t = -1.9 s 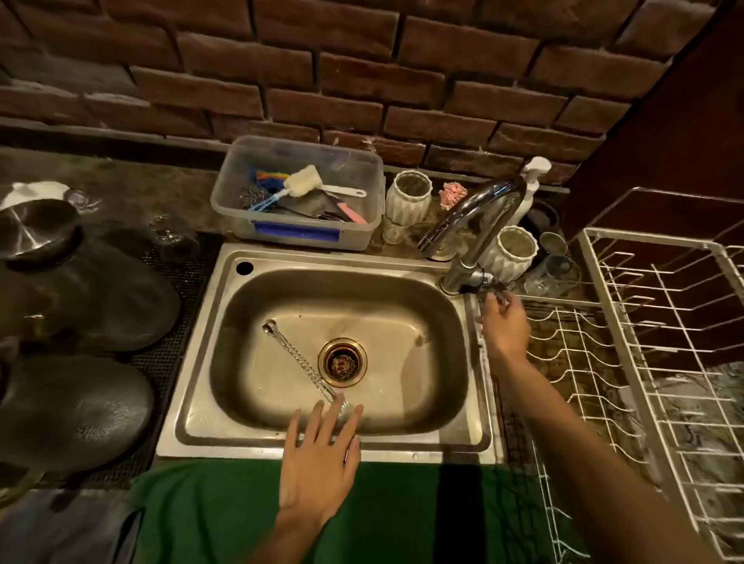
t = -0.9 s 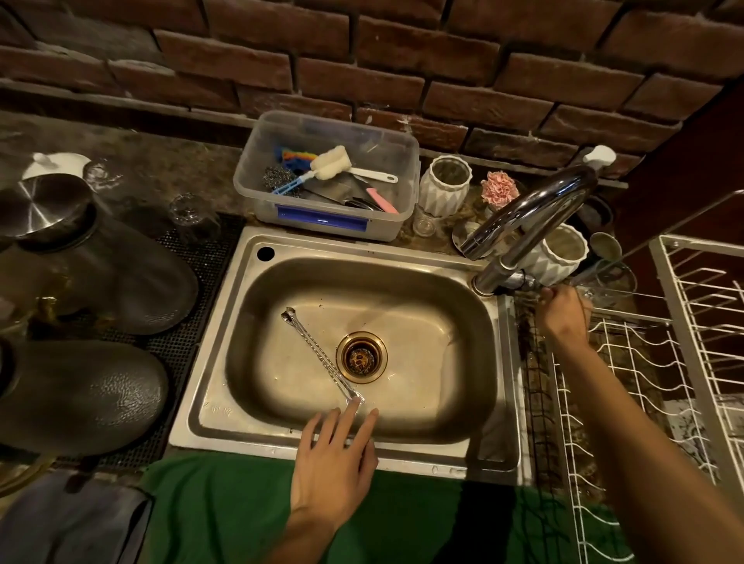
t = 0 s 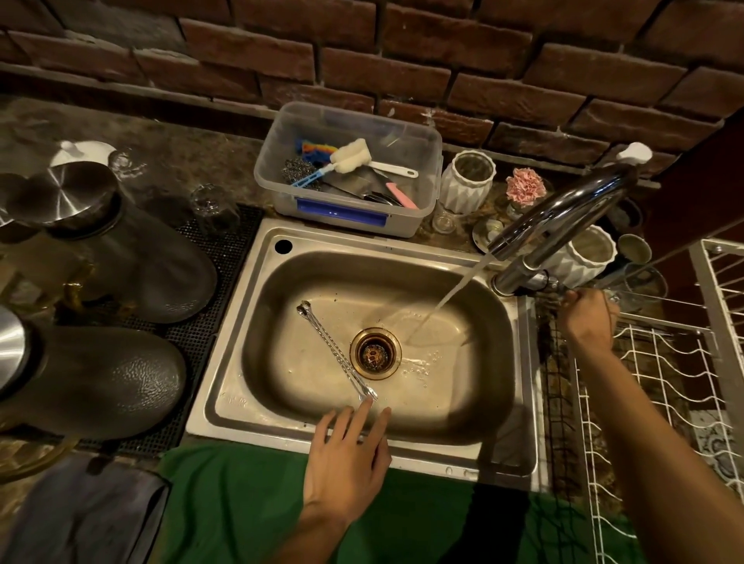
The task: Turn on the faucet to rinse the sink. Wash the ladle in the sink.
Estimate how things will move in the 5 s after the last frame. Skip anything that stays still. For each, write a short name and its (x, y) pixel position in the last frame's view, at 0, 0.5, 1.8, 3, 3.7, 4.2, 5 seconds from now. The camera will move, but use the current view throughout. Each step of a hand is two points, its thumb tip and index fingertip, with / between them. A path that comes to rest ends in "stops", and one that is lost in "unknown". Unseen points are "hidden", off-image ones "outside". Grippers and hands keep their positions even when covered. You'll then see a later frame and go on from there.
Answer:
twisted metal bar spoon: (338, 350) (338, 350) (338, 350) (334, 356) (361, 334) (405, 342) (419, 365)
left hand: (384, 446)/(385, 416) (383, 446)/(384, 415) (360, 421)/(357, 396) (329, 397)/(325, 369) (350, 356)/(353, 346) (407, 330)/(406, 320) (401, 334)/(414, 333)
right hand: (575, 294)/(571, 309) (575, 295)/(570, 310) (385, 386)/(374, 390) (346, 375)/(351, 360) (384, 363)/(368, 368) (412, 358)/(399, 363) (431, 387)/(417, 396)

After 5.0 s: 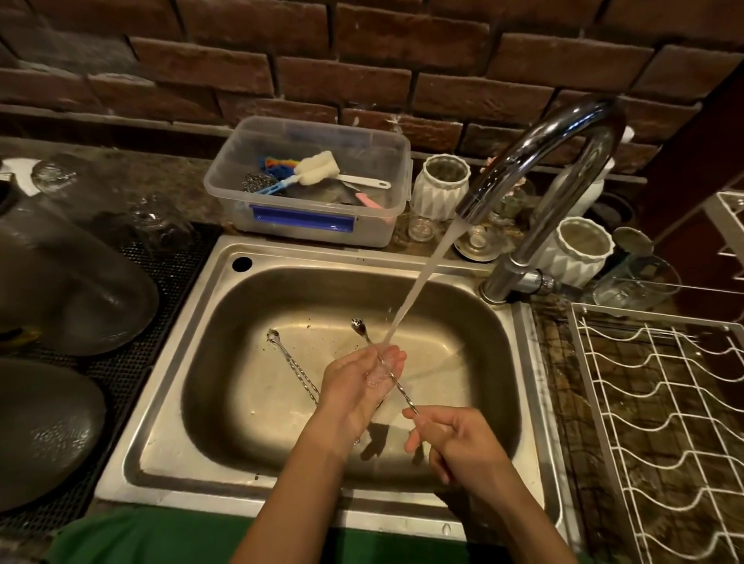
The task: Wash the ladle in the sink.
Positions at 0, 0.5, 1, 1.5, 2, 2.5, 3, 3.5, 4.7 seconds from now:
twisted metal bar spoon: (399, 387) (407, 410) (416, 426) (435, 427) (417, 388) (392, 341) (371, 309) (353, 293) (384, 347)
left hand: (378, 353)/(393, 351) (382, 359)/(392, 359) (383, 360)/(393, 363) (369, 334)/(409, 346) (395, 323)/(403, 320) (399, 323)/(401, 313) (382, 322)/(395, 305) (361, 299)/(366, 283) (384, 336)/(396, 331)
right hand: (416, 415)/(399, 428) (432, 446)/(409, 449) (442, 462)/(422, 473) (439, 519)/(435, 455) (434, 460)/(428, 420) (407, 388)/(402, 367) (388, 345)/(378, 330) (423, 292)/(375, 309) (406, 382)/(395, 363)

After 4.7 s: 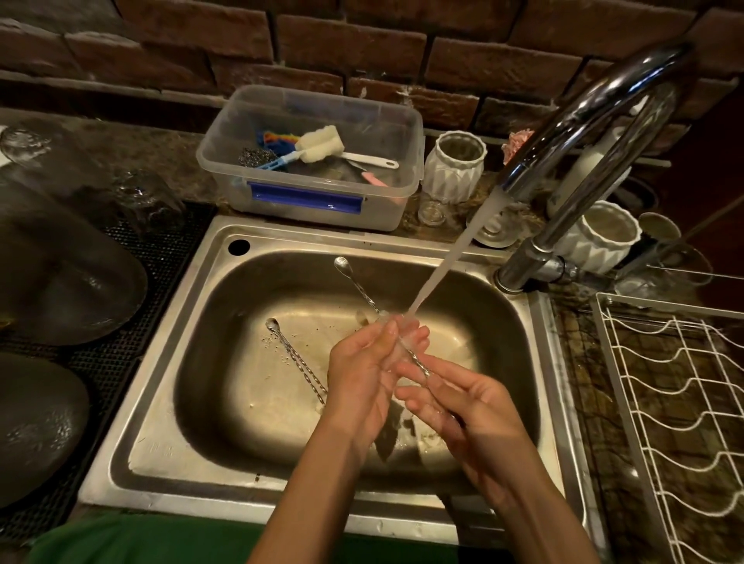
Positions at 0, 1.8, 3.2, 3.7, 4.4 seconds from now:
twisted metal bar spoon: (399, 338) (432, 393) (367, 334) (418, 374) (421, 378)
left hand: (395, 326)/(408, 320) (392, 320)/(407, 315) (379, 338)/(381, 334) (363, 382)/(376, 378) (275, 359)/(288, 357)
right hand: (422, 377)/(409, 355) (455, 516)/(440, 444) (382, 353)/(373, 352) (425, 376)/(420, 383) (316, 382)/(318, 385)

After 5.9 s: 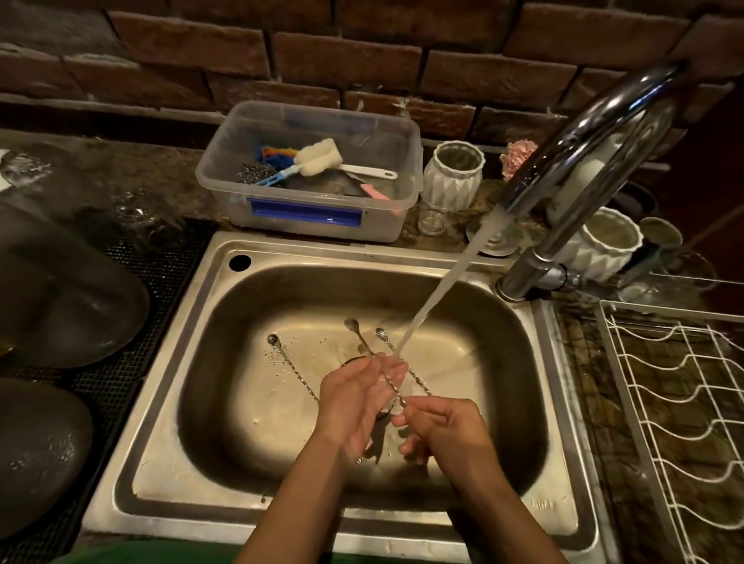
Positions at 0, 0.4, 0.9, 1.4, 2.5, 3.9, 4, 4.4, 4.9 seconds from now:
twisted metal bar spoon: (395, 390) (414, 418) (436, 447) (454, 442) (396, 336) (341, 307) (347, 312) (373, 333) (419, 383)
left hand: (379, 362)/(393, 359) (385, 370)/(397, 364) (396, 376)/(407, 371) (401, 356)/(416, 354) (405, 327)/(409, 316) (346, 299)/(342, 288) (351, 305)/(349, 293) (380, 324)/(378, 315) (391, 343)/(403, 337)
right hand: (406, 410)/(393, 411) (427, 447)/(420, 440) (448, 483)/(433, 474) (475, 507)/(467, 485) (405, 381)/(402, 364) (390, 311)/(357, 324) (393, 320)/(364, 329) (405, 367)/(387, 353) (448, 424)/(429, 399)

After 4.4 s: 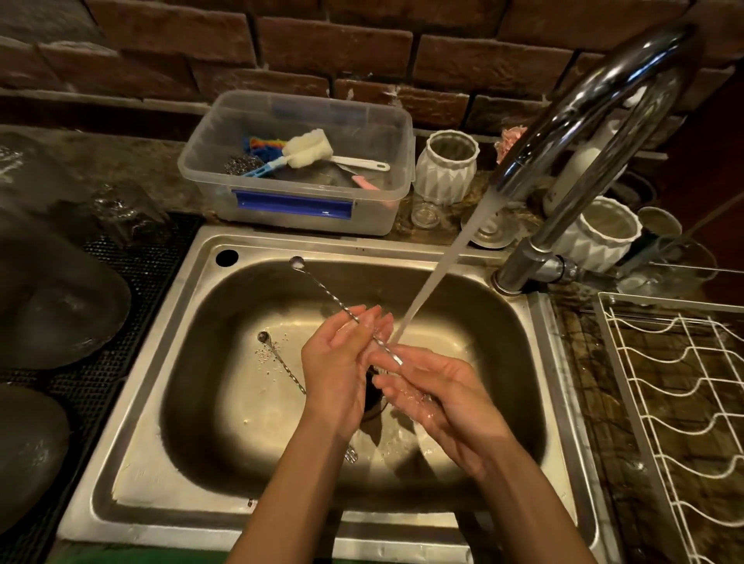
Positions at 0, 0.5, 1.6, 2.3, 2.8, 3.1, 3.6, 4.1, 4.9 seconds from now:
twisted metal bar spoon: (364, 328) (409, 376) (443, 419) (388, 396) (407, 371) (412, 376) (412, 385) stops
twisted metal bar spoon: (305, 393) (305, 393) (305, 393) (305, 393) (305, 393) (306, 395) (316, 393) (357, 374) (403, 411)
left hand: (372, 319)/(369, 310) (383, 339)/(396, 332) (397, 357)/(399, 351) (352, 344)/(351, 328) (304, 369)/(311, 365) (302, 368)/(297, 385) (301, 375)/(298, 377) (348, 348)/(348, 354) (377, 362)/(386, 357)
right hand: (396, 364)/(378, 349) (442, 422)/(422, 396) (500, 493)/(482, 481) (404, 422)/(392, 420) (417, 376)/(409, 372) (419, 381)/(411, 375) (367, 369)/(360, 365) (354, 384)/(348, 396) (413, 429)/(395, 446)

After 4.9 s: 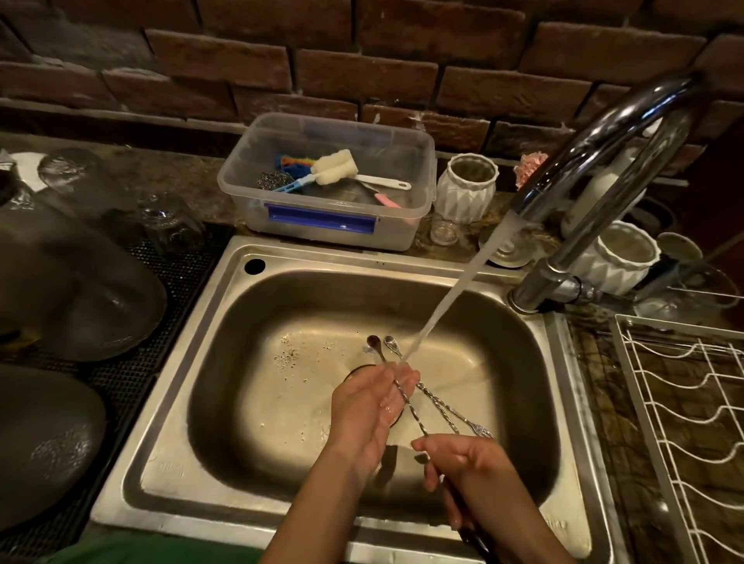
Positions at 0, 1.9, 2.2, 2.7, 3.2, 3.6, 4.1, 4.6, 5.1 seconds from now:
twisted metal bar spoon: (417, 421) (436, 421) (416, 391) (392, 339) (378, 323) (362, 305) (404, 362) (438, 420) (422, 415)
left hand: (393, 372)/(402, 368) (410, 352)/(415, 351) (406, 349)/(410, 341) (406, 351)/(412, 339) (390, 329)/(393, 325) (372, 309)/(372, 303) (395, 348)/(403, 345) (399, 369)/(409, 369) (394, 387)/(403, 383)
right hand: (427, 439)/(408, 454) (468, 476)/(467, 459) (423, 441)/(419, 431) (409, 379)/(393, 366) (403, 334)/(376, 347) (419, 325)/(382, 340) (422, 397)/(408, 390) (483, 484)/(461, 489) (432, 440)/(419, 425)

